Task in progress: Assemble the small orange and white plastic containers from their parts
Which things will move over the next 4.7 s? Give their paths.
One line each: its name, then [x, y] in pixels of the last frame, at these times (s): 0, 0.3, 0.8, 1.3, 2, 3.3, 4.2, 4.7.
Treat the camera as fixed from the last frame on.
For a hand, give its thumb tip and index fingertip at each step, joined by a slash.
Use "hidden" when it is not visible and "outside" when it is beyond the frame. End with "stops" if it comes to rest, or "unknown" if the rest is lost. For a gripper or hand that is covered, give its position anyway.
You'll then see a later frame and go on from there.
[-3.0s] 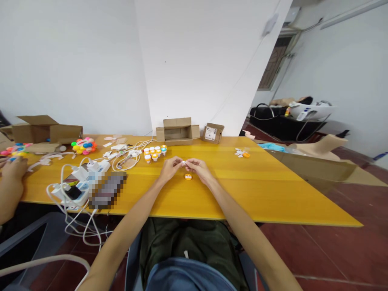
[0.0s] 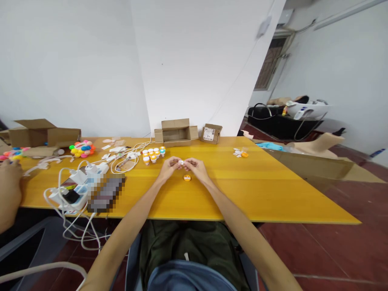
left hand: [184, 163]/[181, 162] [184, 163]/[182, 162] [185, 163]/[181, 165] [186, 165]/[181, 166] [185, 164]/[183, 166] [192, 183]/[189, 174] [187, 177]/[187, 170] [188, 178]/[187, 170]
right hand: [182, 163]/[183, 164] [182, 164]/[183, 165] [181, 166]/[181, 164] [179, 167]/[179, 167] [181, 168]/[178, 164] [185, 161]/[185, 160] [185, 161]/[186, 161] [190, 164]/[190, 164]

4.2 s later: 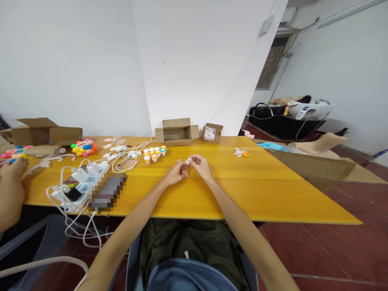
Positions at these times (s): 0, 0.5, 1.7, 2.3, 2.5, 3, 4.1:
round white plastic lid: [188, 162] [188, 163] [190, 159] [190, 161] [189, 162] [186, 171] [186, 172]
right hand: [186, 160]/[187, 160] [191, 164]/[190, 164] [188, 157]/[190, 162] [189, 158]/[190, 163] [186, 161]/[190, 166] [182, 173]/[186, 173] [185, 172]/[186, 173]

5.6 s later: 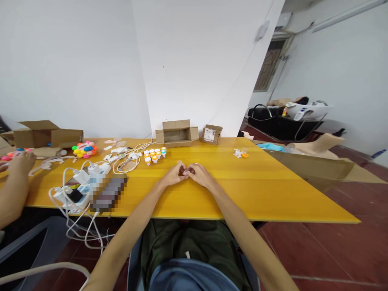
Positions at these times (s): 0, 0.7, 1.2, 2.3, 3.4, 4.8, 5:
right hand: [183, 174]/[185, 174] [184, 174]/[185, 174] [184, 174]/[185, 175] [184, 175]/[185, 176] [184, 174]/[184, 175] [186, 167]/[187, 171] [189, 161]/[189, 167]

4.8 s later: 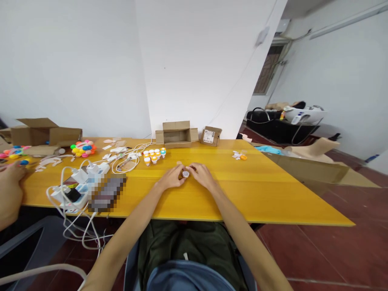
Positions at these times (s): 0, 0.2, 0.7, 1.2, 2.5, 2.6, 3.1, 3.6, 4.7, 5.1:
small white plastic stem piece: hidden hidden [195, 167] [195, 167] [188, 169] [189, 169] [187, 171] stops
left hand: [184, 179]/[186, 173] [184, 177]/[187, 171] [227, 200]/[260, 231] [220, 201]/[244, 224] [188, 178]/[186, 175] stops
right hand: [185, 168]/[186, 172] [188, 162]/[188, 168] [196, 128]/[194, 136] [198, 150]/[200, 155] [185, 170]/[185, 170] [185, 171]/[185, 171] [185, 170]/[183, 172] stops

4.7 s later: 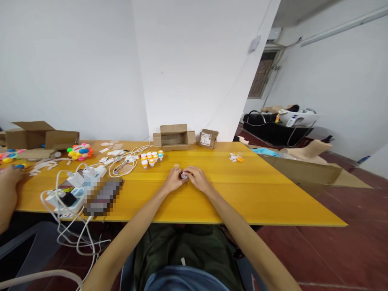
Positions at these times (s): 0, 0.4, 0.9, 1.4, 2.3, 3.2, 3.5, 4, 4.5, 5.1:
left hand: [186, 179]/[183, 178] [186, 179]/[184, 178] [186, 179]/[184, 178] [186, 179]/[184, 179] [186, 179]/[185, 177] [186, 178]/[185, 176] [186, 179]/[185, 177] [185, 178]/[186, 177] [185, 179]/[186, 176] [187, 174]/[185, 170]

